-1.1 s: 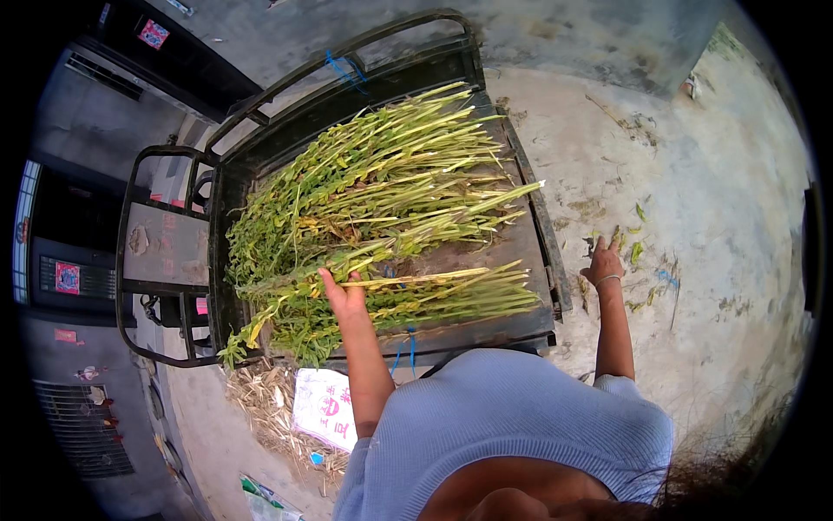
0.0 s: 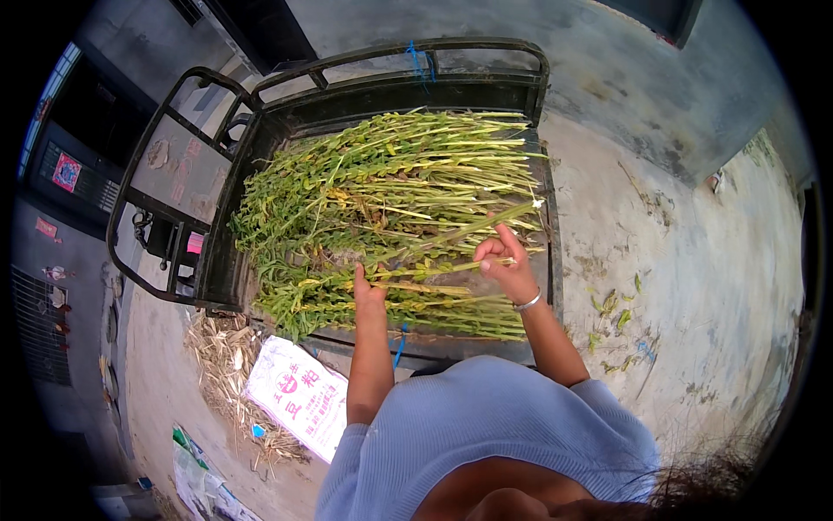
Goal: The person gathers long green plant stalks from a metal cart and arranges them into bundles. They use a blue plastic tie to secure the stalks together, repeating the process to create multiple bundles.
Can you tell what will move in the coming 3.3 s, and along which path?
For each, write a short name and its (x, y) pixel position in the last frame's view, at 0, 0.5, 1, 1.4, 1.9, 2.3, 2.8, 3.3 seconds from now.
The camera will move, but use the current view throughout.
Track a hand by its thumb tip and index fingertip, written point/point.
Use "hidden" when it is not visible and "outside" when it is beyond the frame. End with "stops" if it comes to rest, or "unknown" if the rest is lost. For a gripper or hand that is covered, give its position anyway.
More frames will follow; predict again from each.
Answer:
small bunch of long green stalks: (401, 260) (397, 270) (406, 272) (412, 272) (415, 299) (414, 304) (414, 301) (401, 302)
left hand: (355, 266)/(363, 262) (362, 276)/(372, 270) (373, 266)/(384, 261) (372, 258)/(381, 260) (390, 289)/(386, 298) (397, 314)/(388, 312) (428, 325)/(419, 308) (369, 370)/(366, 369)
right hand: (483, 263)/(489, 218) (484, 218)/(474, 219) (468, 277)/(451, 247) (470, 299)/(464, 262) (506, 302)/(502, 300) (503, 307)/(504, 312) (506, 304)/(506, 309) (507, 295)/(506, 305)

